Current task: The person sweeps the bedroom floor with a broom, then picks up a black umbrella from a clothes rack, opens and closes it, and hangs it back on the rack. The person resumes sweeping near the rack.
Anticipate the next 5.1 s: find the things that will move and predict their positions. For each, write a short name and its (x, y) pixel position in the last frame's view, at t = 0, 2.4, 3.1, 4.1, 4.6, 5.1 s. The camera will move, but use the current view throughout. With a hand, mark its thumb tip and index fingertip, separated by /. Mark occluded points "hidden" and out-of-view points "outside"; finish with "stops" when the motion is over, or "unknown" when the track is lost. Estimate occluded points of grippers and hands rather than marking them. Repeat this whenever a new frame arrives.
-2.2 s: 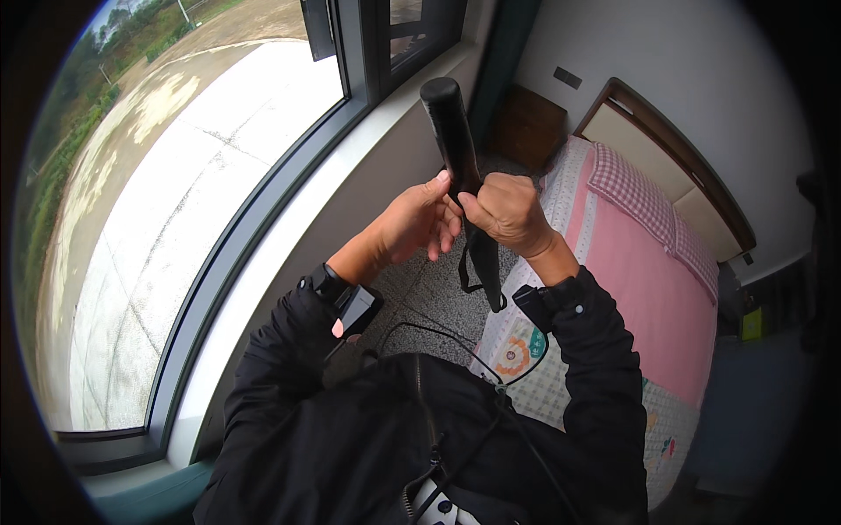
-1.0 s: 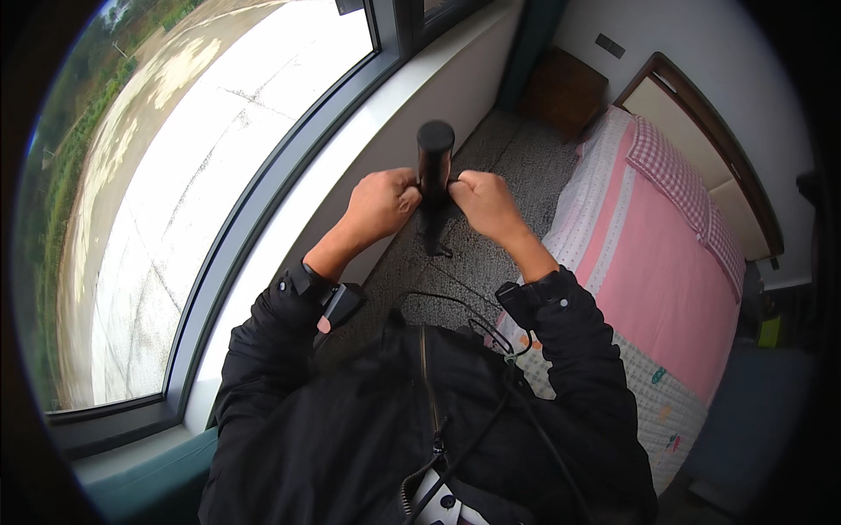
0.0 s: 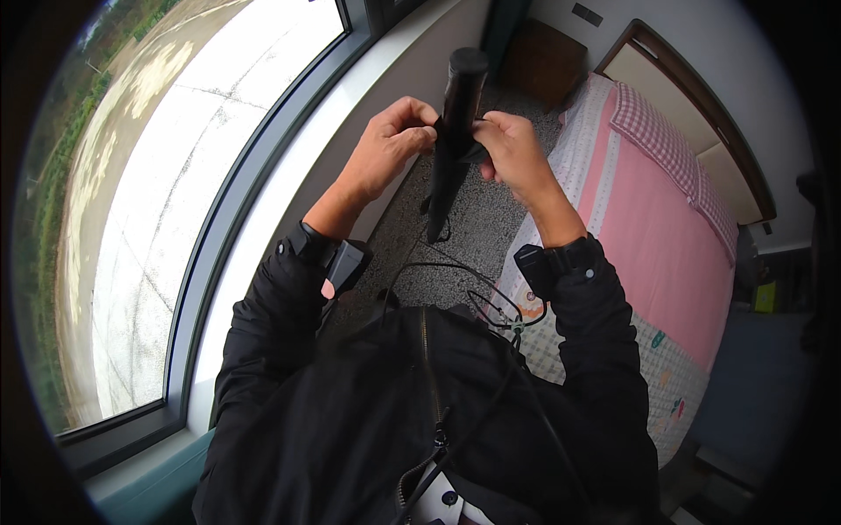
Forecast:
black umbrella in sleeve: (452, 147) (430, 135) (402, 105) (401, 97) (432, 162) (443, 156)
left hand: (433, 135)/(436, 131) (483, 95)/(460, 34) (431, 122)/(417, 80) (428, 123)/(415, 96) (453, 182)/(457, 159) (455, 163)/(451, 137)
right hand: (472, 124)/(469, 143) (402, 173)/(412, 143) (425, 120)/(431, 94) (511, 67)/(503, 82) (441, 121)/(442, 141) (456, 129)/(455, 140)

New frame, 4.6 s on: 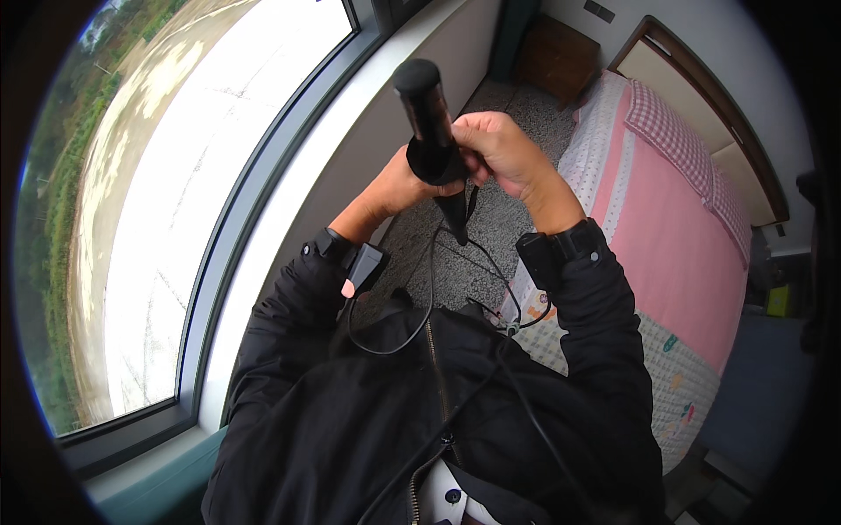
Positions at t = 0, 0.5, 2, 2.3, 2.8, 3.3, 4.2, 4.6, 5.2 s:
black umbrella in sleeve: (440, 168) (452, 162) (408, 160) (316, 125) (393, 149) (444, 152) (508, 158) (530, 160) (565, 169)
left hand: (462, 188)/(466, 164) (463, 169)/(460, 141) (416, 127)/(409, 114) (139, 90)/(167, 63) (58, 227)/(65, 208) (112, 220)/(127, 202) (377, 195)/(369, 147) (308, 200)/(323, 155) (274, 182)/(265, 168)
right hand: (448, 125)/(450, 146) (465, 133)/(463, 144) (469, 216)/(473, 214) (466, 208)/(469, 212) (559, 174)/(569, 170) (621, 166)/(627, 144) (611, 151)/(603, 145) (610, 156)/(604, 145) (626, 163)/(615, 161)

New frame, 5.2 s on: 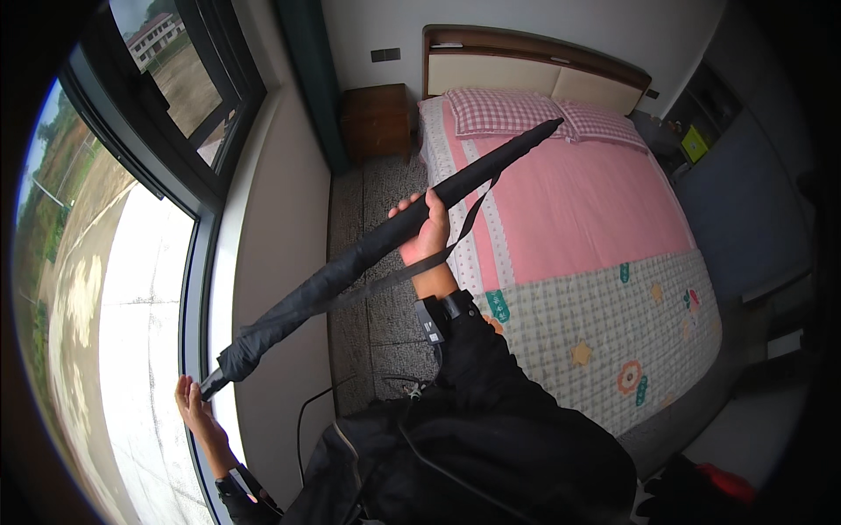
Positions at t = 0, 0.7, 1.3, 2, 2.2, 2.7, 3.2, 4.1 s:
black umbrella in sleeve: (384, 239) (412, 250) (402, 253) (393, 249) (385, 253) (387, 272) (375, 266) (329, 272)
left hand: (190, 383)/(181, 374) (338, 408)/(341, 387) (359, 396)/(347, 375) (349, 412)/(344, 389) (348, 415)/(342, 395) (336, 408)/(332, 396) (327, 419)/(329, 406) (335, 325)/(310, 299)
right hand: (430, 191)/(423, 195) (482, 155)/(458, 147) (448, 137)/(439, 146) (452, 129)/(429, 129) (442, 136)/(442, 175) (456, 123)/(453, 156) (439, 147)/(440, 144) (342, 251)/(323, 245)

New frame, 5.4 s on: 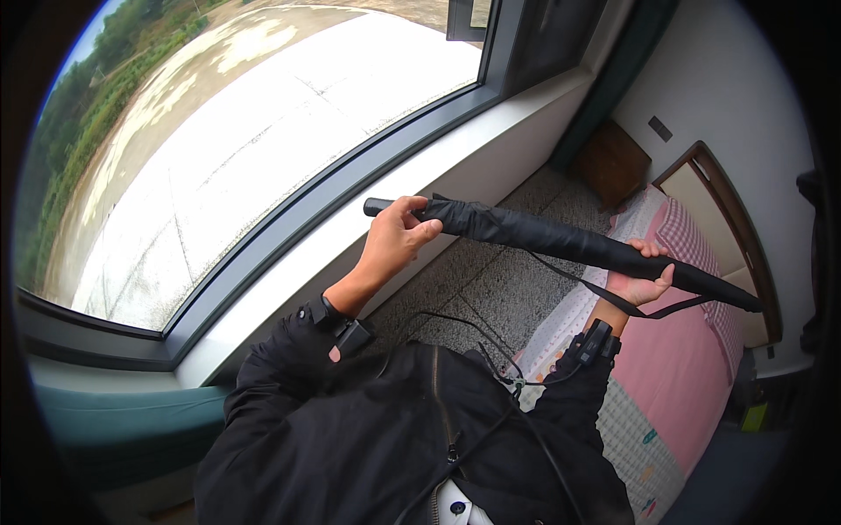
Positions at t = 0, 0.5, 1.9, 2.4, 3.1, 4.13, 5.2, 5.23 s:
black umbrella in sleeve: (559, 239) (548, 233) (578, 181) (606, 153) (571, 186) (580, 133) (441, 286) (436, 290)
left hand: (438, 222)/(422, 206) (427, 246)/(415, 246) (449, 264)/(433, 250) (456, 263)/(441, 249) (504, 300)/(491, 289) (496, 276)/(481, 262) (438, 313)/(430, 310) (433, 312)/(423, 307)
right hand: (672, 265)/(663, 251) (663, 251)/(650, 251) (563, 207)/(541, 222) (532, 208)/(526, 228) (556, 214)/(557, 239) (603, 229)/(612, 217) (473, 292)/(473, 286) (464, 292)/(466, 287)

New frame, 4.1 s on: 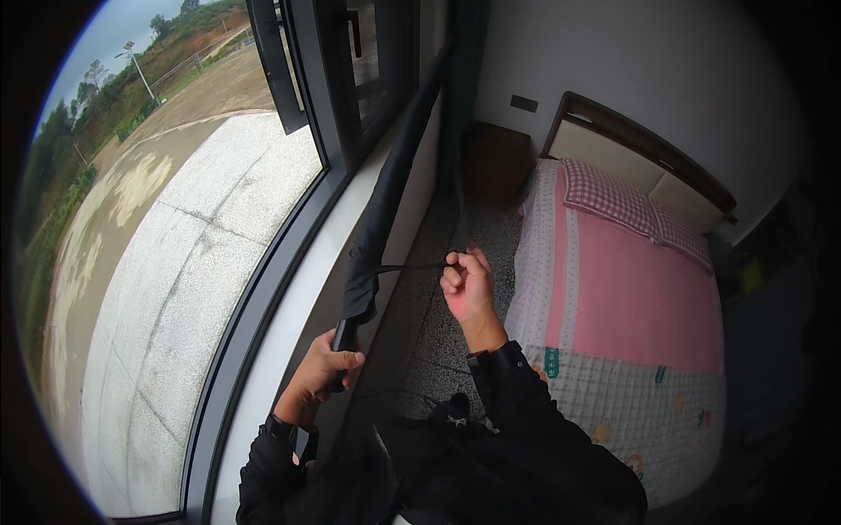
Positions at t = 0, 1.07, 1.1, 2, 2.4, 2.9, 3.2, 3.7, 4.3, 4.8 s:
black umbrella in sleeve: (392, 184) (353, 376) (351, 381) outside outside hidden hidden hidden hidden hidden
left hand: (366, 358)/(354, 350) (353, 403)/(350, 401) (349, 403)/(345, 400) outside outside outside outside outside outside outside
right hand: (459, 257)/(464, 240) (382, 368)/(381, 362) (374, 371)/(376, 366) outside outside unknown

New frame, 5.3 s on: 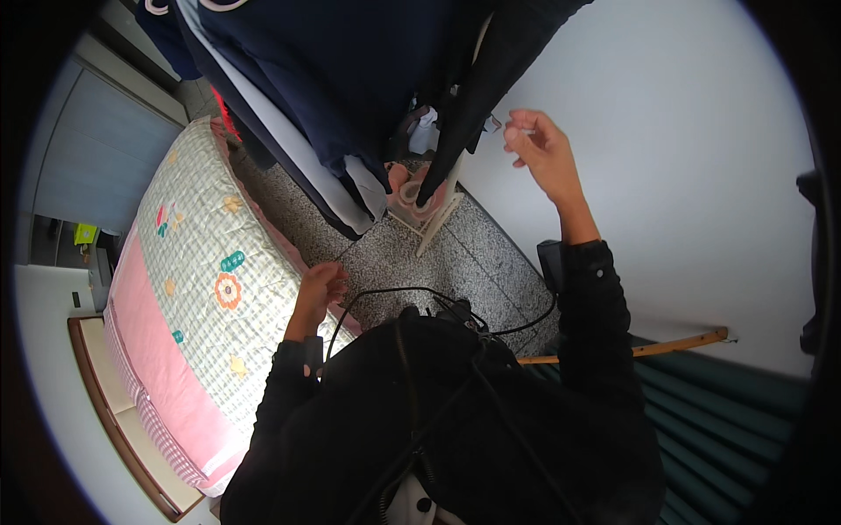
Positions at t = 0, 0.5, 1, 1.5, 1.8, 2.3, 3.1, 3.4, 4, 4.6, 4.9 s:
wooden-handled string mop: (552, 360) (552, 360) (615, 360) (615, 351) (597, 346) (587, 325) (495, 258) (477, 243) (535, 308) (579, 380) (557, 409)
left hand: (331, 266)/(338, 267) (367, 253)/(372, 257) (459, 234)/(456, 238) (436, 198)/(432, 196) (400, 169)/(396, 163) (416, 129)/(411, 104) (447, 264)/(447, 240) (466, 284)/(444, 253) (596, 300)/(585, 288) (626, 365)/(628, 356) (617, 360)/(624, 362)
right hand: (510, 134)/(514, 121) (586, 320)/(587, 320) (617, 345)/(623, 348) (606, 339)/(601, 345) (605, 337)/(602, 339) (647, 347)/(640, 354) (446, 238)/(454, 237) (424, 229)/(432, 226) (504, 287)/(508, 286) (552, 336)/(555, 336) (534, 356)/(535, 356)

